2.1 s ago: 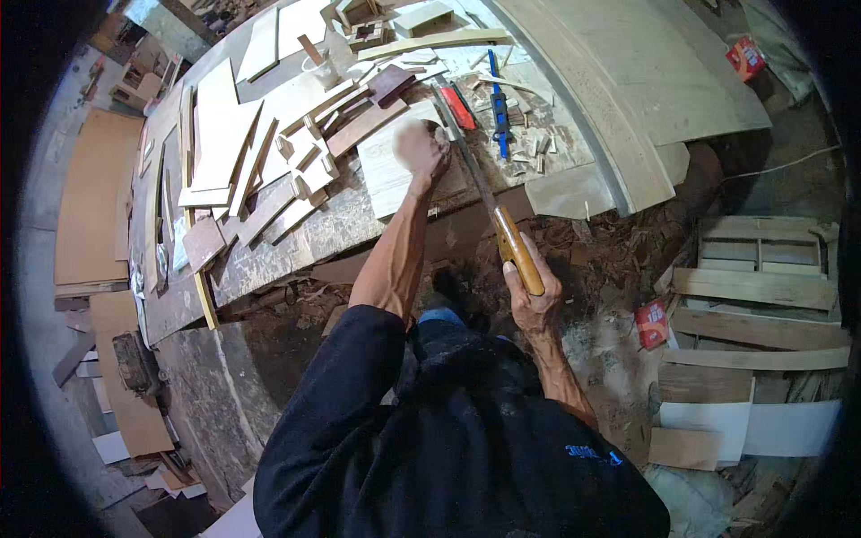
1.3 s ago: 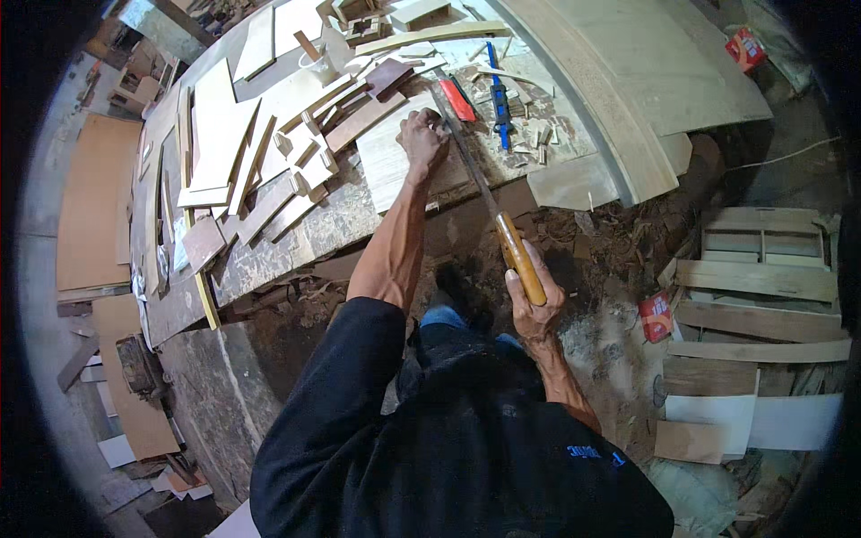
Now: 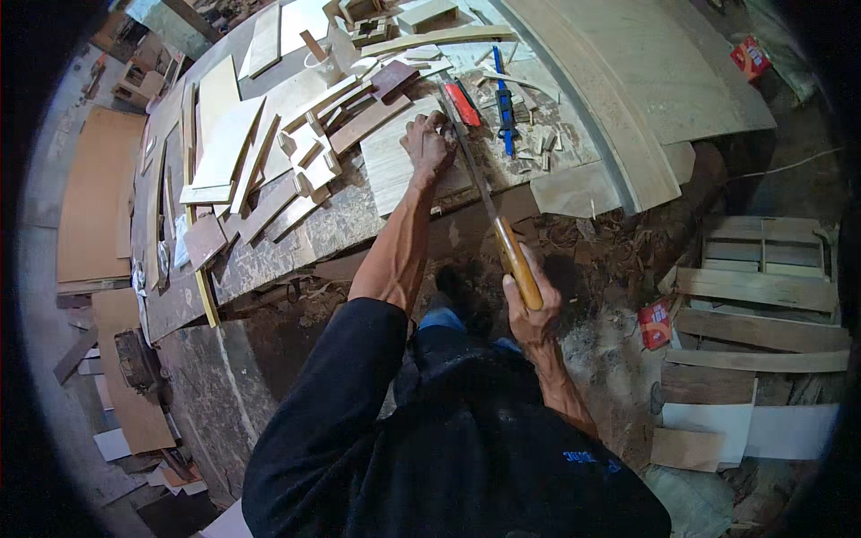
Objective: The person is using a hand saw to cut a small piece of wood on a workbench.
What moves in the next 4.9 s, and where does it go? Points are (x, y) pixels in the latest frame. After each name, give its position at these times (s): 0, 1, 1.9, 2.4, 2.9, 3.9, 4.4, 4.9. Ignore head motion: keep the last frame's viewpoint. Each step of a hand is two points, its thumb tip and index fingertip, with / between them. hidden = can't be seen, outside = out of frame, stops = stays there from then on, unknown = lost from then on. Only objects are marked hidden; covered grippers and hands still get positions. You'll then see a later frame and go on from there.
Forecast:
hand saw with wooden handle: (488, 202) (489, 184) (486, 173) (486, 178) (485, 177) (485, 177) (486, 187) (481, 169)
right hand: (512, 276)/(524, 244) (515, 254)/(519, 219) (516, 247)/(519, 210) (515, 244)/(519, 207) (515, 247)/(518, 212) (515, 245)/(517, 209) (517, 257)/(520, 221) (508, 232)/(514, 196)

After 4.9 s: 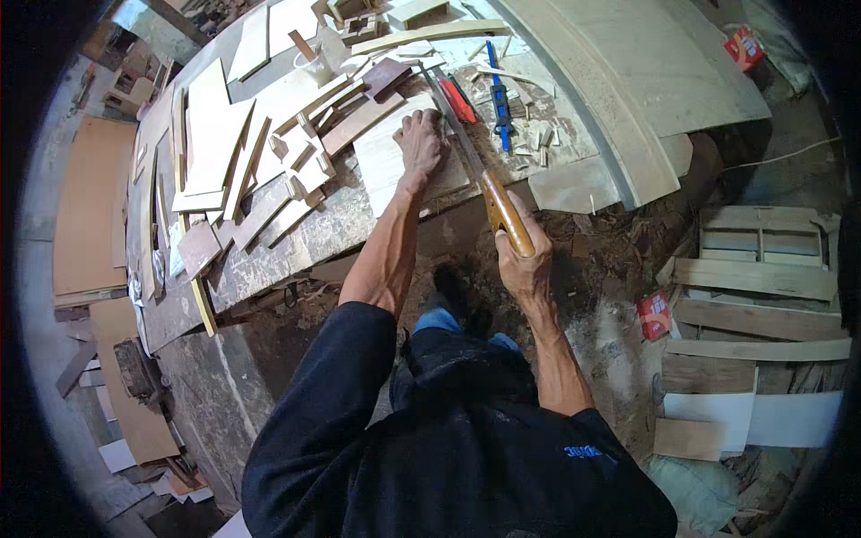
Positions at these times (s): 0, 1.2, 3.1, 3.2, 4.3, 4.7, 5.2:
hand saw with wooden handle: (478, 167) (489, 191) (485, 180) (489, 189) (487, 179) (483, 173) (475, 162)
left hand: (445, 124)/(437, 114) (446, 129)/(439, 122) (449, 129)/(444, 118) (449, 130)/(445, 120) (436, 147)/(440, 125) stops
right hand: (507, 230)/(513, 193) (514, 259)/(523, 219) (513, 247)/(518, 207) (517, 259)/(522, 218) (510, 254)/(516, 212) (512, 244)/(516, 203) (499, 234)/(502, 193)

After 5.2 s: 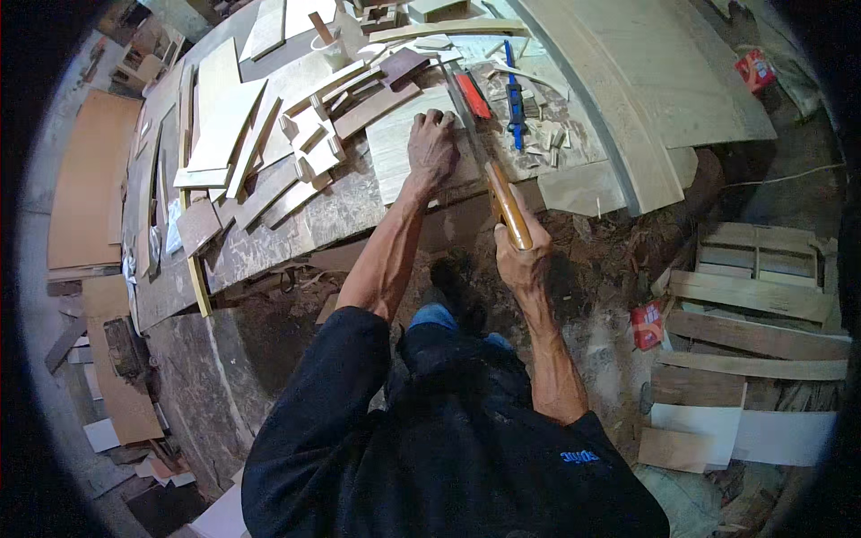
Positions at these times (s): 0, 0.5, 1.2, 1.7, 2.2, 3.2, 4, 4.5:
hand saw with wooden handle: (487, 156) (484, 158) (487, 168) (490, 173) (489, 163) (497, 201) (494, 160) (494, 169)
left hand: (447, 140)/(451, 119) (457, 121)/(449, 114) (457, 124)/(452, 112) stops
right hand: (506, 230)/(512, 188) (510, 228)/(518, 188) (518, 244)/(521, 202) (518, 249)/(523, 209) (513, 232)/(521, 192) (526, 282)/(535, 240) (519, 239)/(523, 200) (520, 247)/(524, 206)

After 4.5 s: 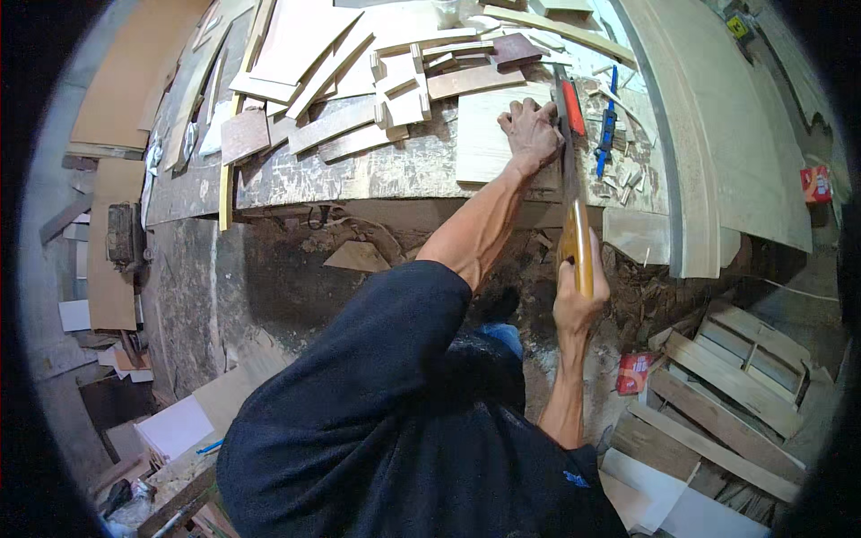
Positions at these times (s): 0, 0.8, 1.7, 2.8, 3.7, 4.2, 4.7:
hand saw with wooden handle: (574, 187) (573, 183) (573, 185) (569, 207) (567, 171) (570, 193) (572, 213)
left hand: (549, 130)/(552, 113) (549, 131)/(551, 112) (544, 128)/(545, 114) (546, 131)/(548, 110) (543, 127)/(540, 110) (525, 130)/(541, 116) (527, 132)/(541, 122)
right hand: (572, 268)/(589, 233) (571, 262)/(588, 229) (569, 265)/(588, 231) (564, 286)/(584, 252) (563, 245)/(580, 211) (565, 270)/(584, 237) (567, 288)/(589, 253)

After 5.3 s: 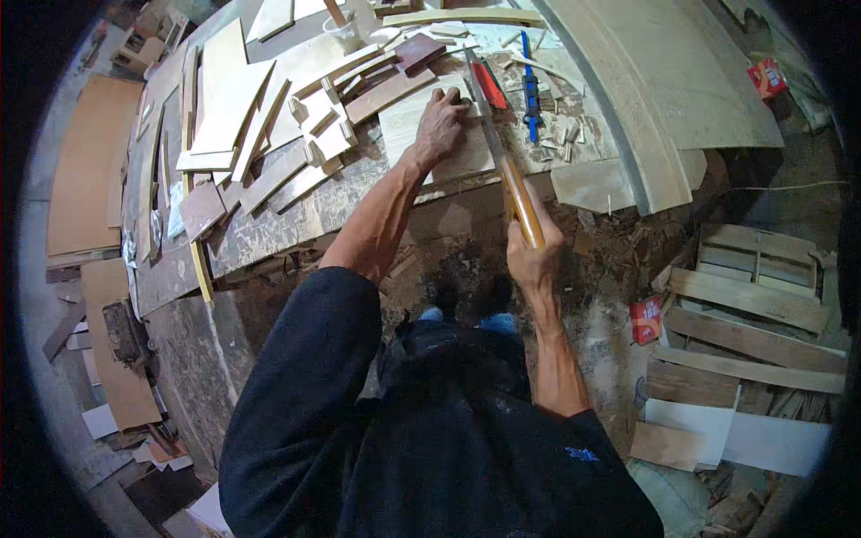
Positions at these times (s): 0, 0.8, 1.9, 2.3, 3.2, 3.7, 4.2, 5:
hand saw with wooden handle: (500, 151) (505, 154) (507, 163) (502, 155) (509, 172) (514, 187) (511, 193) (507, 152)
left hand: (459, 122)/(469, 110) (468, 106)/(468, 101) (456, 91)/(445, 77) (458, 96)/(446, 80) (471, 126)/(470, 103) stops
right hand: (523, 226)/(530, 187) (520, 225)/(529, 186) (532, 238)/(538, 199) (522, 229)/(532, 190) (529, 249)/(540, 210) (534, 263)/(546, 225) (531, 272)/(544, 234) (527, 230)/(532, 190)

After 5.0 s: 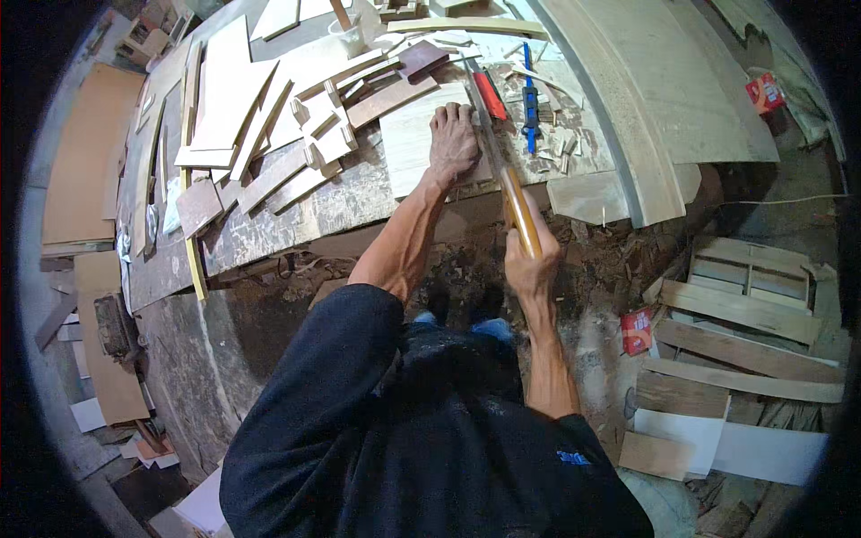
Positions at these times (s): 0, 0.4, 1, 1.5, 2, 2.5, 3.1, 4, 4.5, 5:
hand saw with wooden handle: (502, 161) (501, 173) (503, 153) (500, 156) (497, 151) (496, 151) (500, 166) (505, 191) (504, 172) (510, 214)
right hand: (520, 239)/(525, 199) (523, 246)/(530, 209) (520, 228)/(526, 190) (520, 234)/(524, 196) (515, 216)/(524, 179) (511, 222)/(523, 184) (519, 239)/(528, 202) (525, 264)/(537, 225) (522, 246)/(532, 209) (528, 291)/(538, 253)

